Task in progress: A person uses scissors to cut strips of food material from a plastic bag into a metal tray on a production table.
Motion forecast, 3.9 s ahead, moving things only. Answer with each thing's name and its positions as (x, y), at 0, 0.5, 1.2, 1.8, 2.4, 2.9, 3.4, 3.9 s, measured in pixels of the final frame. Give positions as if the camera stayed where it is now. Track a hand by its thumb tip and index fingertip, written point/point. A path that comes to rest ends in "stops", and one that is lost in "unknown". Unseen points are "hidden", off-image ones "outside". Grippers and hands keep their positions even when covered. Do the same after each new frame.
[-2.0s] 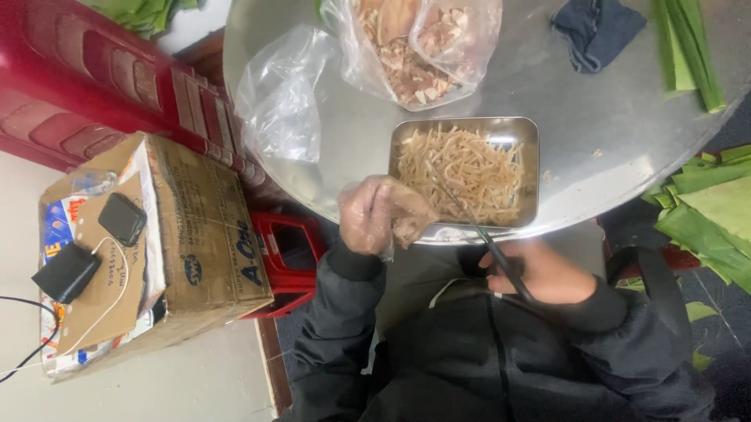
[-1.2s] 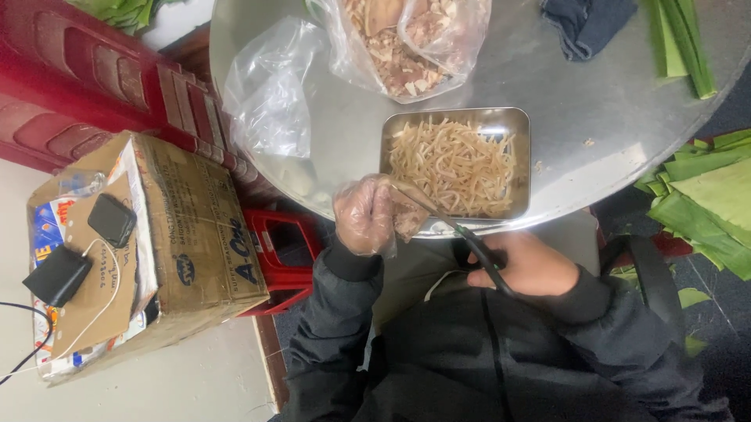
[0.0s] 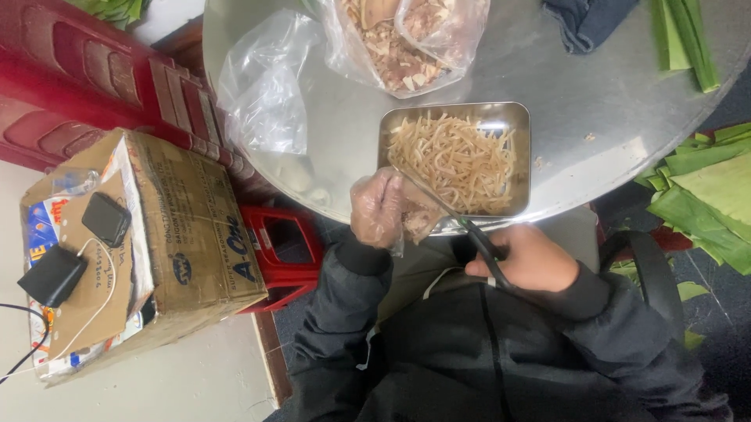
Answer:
piece of pork with skin: (419, 210) (427, 215) (429, 215) (413, 209) (408, 206) (421, 214) (432, 220) (424, 219)
left hand: (400, 175)/(410, 190) (412, 172)/(412, 204) (422, 168)/(418, 201) (390, 189)/(402, 204) (389, 168)/(403, 196) (404, 177)/(403, 210) (414, 179)/(412, 209) (411, 176)/(422, 204)
right hand: (461, 269)/(484, 272) (459, 265)/(485, 271) (462, 254)/(487, 267) (466, 283)/(493, 276) (467, 274)/(495, 281) (465, 269)/(486, 271) (455, 266)/(476, 268) (452, 260)/(477, 268)

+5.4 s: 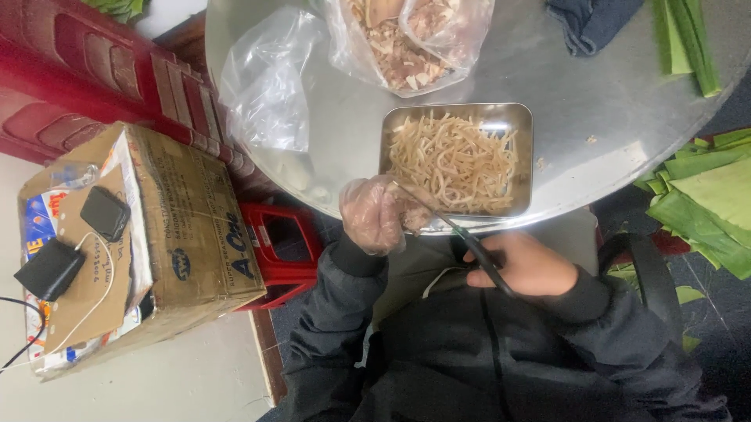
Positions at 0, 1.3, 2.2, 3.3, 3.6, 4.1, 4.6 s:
black and green scissors: (460, 231) (465, 223) (464, 215) (465, 229) (467, 222) stops
piece of pork with skin: (412, 209) (410, 203) (438, 218) (418, 208) (415, 202) (416, 204) (428, 208)
left hand: (397, 198)/(398, 191) (381, 168)/(397, 184) (424, 179)/(420, 202) (418, 218)/(399, 196) (393, 188)/(392, 183) (388, 165)/(405, 188) (408, 169)/(415, 192)
right hand: (463, 281)/(473, 270) (464, 271)/(491, 277) (457, 261)/(476, 264) (466, 282)/(489, 270) (461, 272)/(491, 269) (467, 275)/(497, 282) (463, 268)/(489, 271)

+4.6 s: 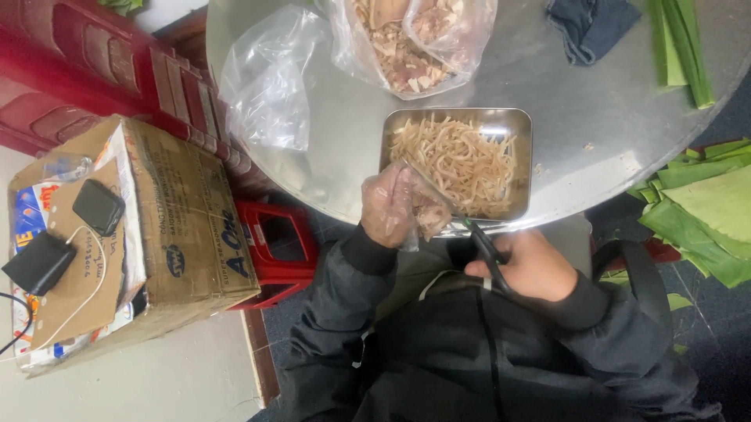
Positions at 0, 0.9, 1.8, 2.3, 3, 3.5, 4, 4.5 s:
black and green scissors: (468, 223) (461, 212) (482, 231) (481, 224) (467, 235) (467, 233) (470, 230) (472, 225)
piece of pork with skin: (429, 209) (439, 218) (419, 194) (427, 186) (445, 188) (449, 187) (454, 189) (447, 187)
left hand: (410, 169)/(416, 192) (430, 169)/(431, 200) (412, 181)/(418, 172) (438, 199)/(425, 151) (437, 192)/(422, 161) (434, 191)/(434, 180) (441, 192)/(440, 201) (428, 189)/(423, 152)
right hand: (461, 270)/(487, 273) (453, 255)/(475, 265) (473, 278)/(483, 266) (468, 264)/(482, 259) (457, 279)/(471, 274) (458, 270)/(469, 274) (458, 270)/(471, 274) (465, 267)/(479, 262)

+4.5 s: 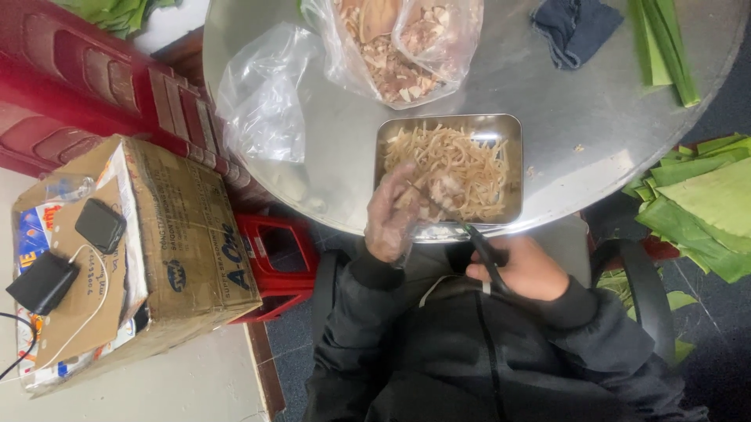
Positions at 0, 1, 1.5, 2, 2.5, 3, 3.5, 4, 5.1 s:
black and green scissors: (467, 227) (458, 233) (457, 231) (455, 235) (457, 237) (458, 236) (455, 239) (458, 238) (462, 226)
piece of pork with skin: (439, 191) (400, 196) (406, 202) (407, 206) (410, 207) (413, 208) (414, 209) (423, 212) (441, 204)
left hand: (421, 193)/(415, 158) (412, 195)/(402, 174) (408, 195)/(413, 188) (391, 192)/(406, 196) (395, 193)/(404, 193) (403, 203)/(410, 196) (401, 189)/(415, 194) (413, 190)/(424, 194) (430, 186)/(441, 188)
right hand: (462, 269)/(475, 264) (454, 280)/(470, 265) (454, 275)/(468, 269) (453, 282)/(473, 277) (453, 281)/(481, 280) (452, 278)/(481, 277) (451, 281)/(482, 289) (452, 280)/(478, 289) (444, 260)/(460, 270)

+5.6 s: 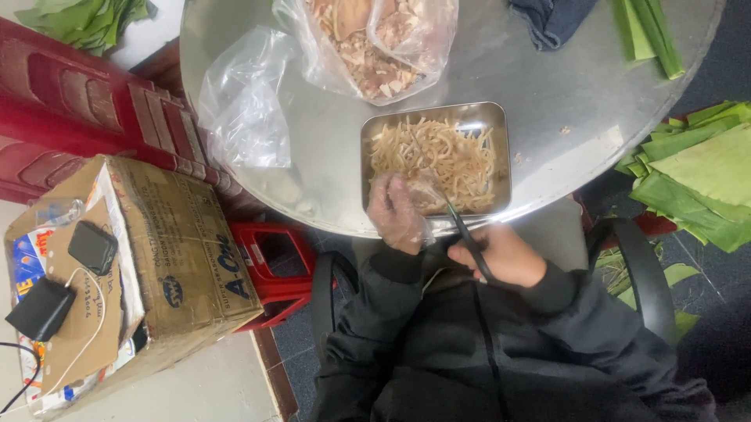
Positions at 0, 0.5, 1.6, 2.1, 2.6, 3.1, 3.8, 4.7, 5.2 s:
black and green scissors: (453, 212) (464, 237) (599, 201) (581, 202) (585, 201) (586, 196) (583, 202) (571, 210) (528, 195)
piece of pork with skin: (424, 195) (405, 205) (444, 144) (468, 144) (467, 137) (467, 137) (468, 130) (461, 114) (370, 115)
left hand: (398, 177)/(406, 174) (378, 195)/(382, 186) (446, 160)/(448, 156) (473, 152)/(469, 141) (450, 122)/(448, 121) (349, 64)/(350, 58) (469, 143)/(465, 135) (467, 116)/(470, 101) (393, 121)/(381, 95)
right hand: (443, 253)/(459, 262) (453, 277)/(466, 263) (560, 218)/(558, 236) (545, 228)/(545, 235) (551, 228)/(552, 239) (554, 228)/(555, 249) (545, 226)/(549, 241) (544, 239)/(551, 240) (503, 223)/(509, 225)

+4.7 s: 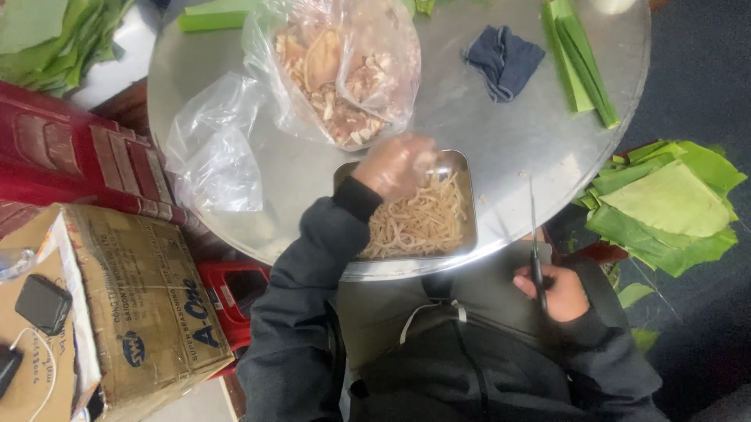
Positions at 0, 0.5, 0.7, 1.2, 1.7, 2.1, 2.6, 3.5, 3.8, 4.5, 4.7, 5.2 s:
black and green scissors: (535, 247) (495, 235) (512, 231) (511, 194) (549, 138) (564, 140) (539, 152) (407, 121) (386, 128) (384, 133) (380, 132) (360, 124)
piece of pork with skin: (429, 162) (344, 165) (329, 173) (334, 180) (324, 179) (322, 180) (322, 181) (332, 110) (330, 116) (326, 116) (321, 112) (320, 117)
left hand: (435, 164)/(437, 150) (366, 170)/(353, 146) (351, 179)/(333, 155) (341, 186)/(326, 164) (335, 186)/(320, 167) (325, 184)/(309, 166) (327, 187)/(310, 168) (334, 118)/(326, 97) (331, 118)/(322, 93) (324, 118)/(312, 95) (319, 112)/(308, 91) (310, 108)/(299, 93)
right hand: (513, 275)/(520, 276) (474, 262)/(480, 264) (496, 257)/(503, 259) (486, 232)/(490, 218) (503, 178)/(493, 168) (500, 177)/(516, 156) (495, 185)/(513, 176) (411, 161)/(441, 146) (390, 162)/(415, 145) (387, 173)/(415, 158) (381, 169)/(411, 158) (358, 159)/(393, 158)

